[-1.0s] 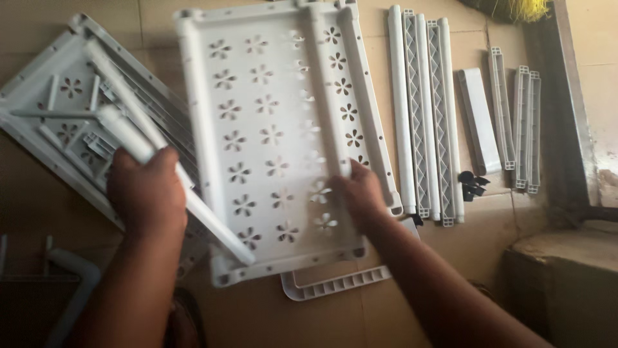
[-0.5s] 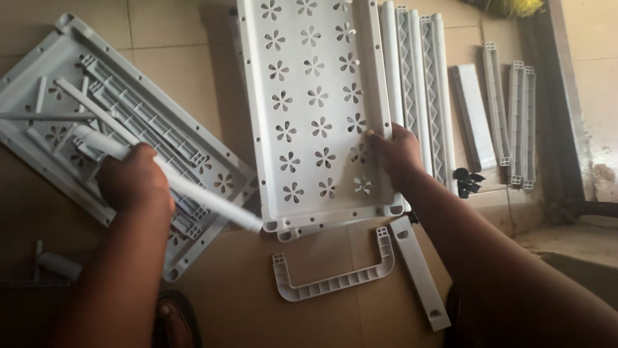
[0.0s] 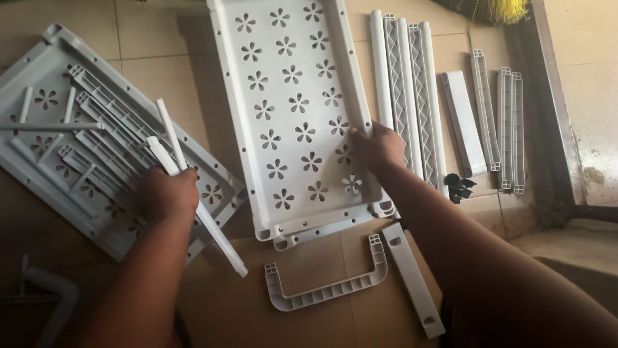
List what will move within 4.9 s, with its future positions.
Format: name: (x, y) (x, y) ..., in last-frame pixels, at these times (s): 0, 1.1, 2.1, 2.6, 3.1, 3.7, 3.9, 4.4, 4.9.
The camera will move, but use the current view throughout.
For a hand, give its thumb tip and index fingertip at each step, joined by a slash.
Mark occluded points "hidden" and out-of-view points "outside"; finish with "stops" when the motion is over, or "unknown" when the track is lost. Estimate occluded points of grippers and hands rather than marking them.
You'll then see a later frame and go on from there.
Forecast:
white tray with flower cutouts: (293, 108) (290, 115) (290, 128) (304, 124) (302, 113) stops
second white tray with flower cutouts: (304, 124) (290, 138) (292, 142) (306, 136) hidden hidden hidden hidden hidden
thick white plastic rail: (197, 207) (221, 216) (239, 209) (238, 195) (240, 184) (262, 187) (266, 200) (264, 194) (261, 222)
thin white rod with two pegs: (175, 145) (199, 151) (225, 142) (235, 134) (231, 121) (242, 107) (255, 119) (261, 110) (310, 109)
left hand: (194, 171)/(180, 178) (219, 181)/(210, 188) (237, 175)/(223, 172) (241, 152)/(234, 151) (242, 144)/(237, 142) (254, 143)/(260, 125) (255, 143)/(265, 128) (255, 138)/(264, 135) (234, 160)/(239, 163)
right hand: (354, 130)/(363, 132) (360, 128)/(366, 131) (357, 142)/(361, 141) (365, 147)/(370, 147) (364, 140)/(369, 132) (278, 144)/(277, 138) (269, 148)/(269, 140) (283, 144)/(280, 134) (324, 145)/(312, 152)

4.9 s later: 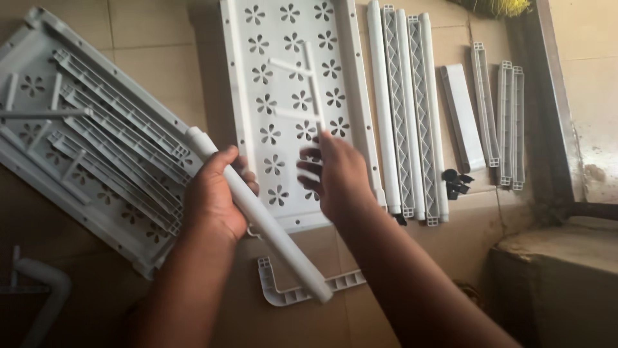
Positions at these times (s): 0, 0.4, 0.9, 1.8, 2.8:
thick white plastic rail: (259, 215) (272, 211) (281, 238) (448, 132) (493, 100)
thin white rod with two pegs: (312, 97) (301, 113) (272, 141) (294, 133) (415, 141)
left hand: (230, 149)/(235, 153) (260, 151)/(266, 144) (286, 154)/(288, 157) (313, 115)/(315, 123) (422, 119)/(428, 125)
right hand: (325, 135)/(313, 142) (318, 158)/(304, 172) (297, 193)/(307, 205) (483, 201)/(470, 179) (494, 150)/(508, 130)

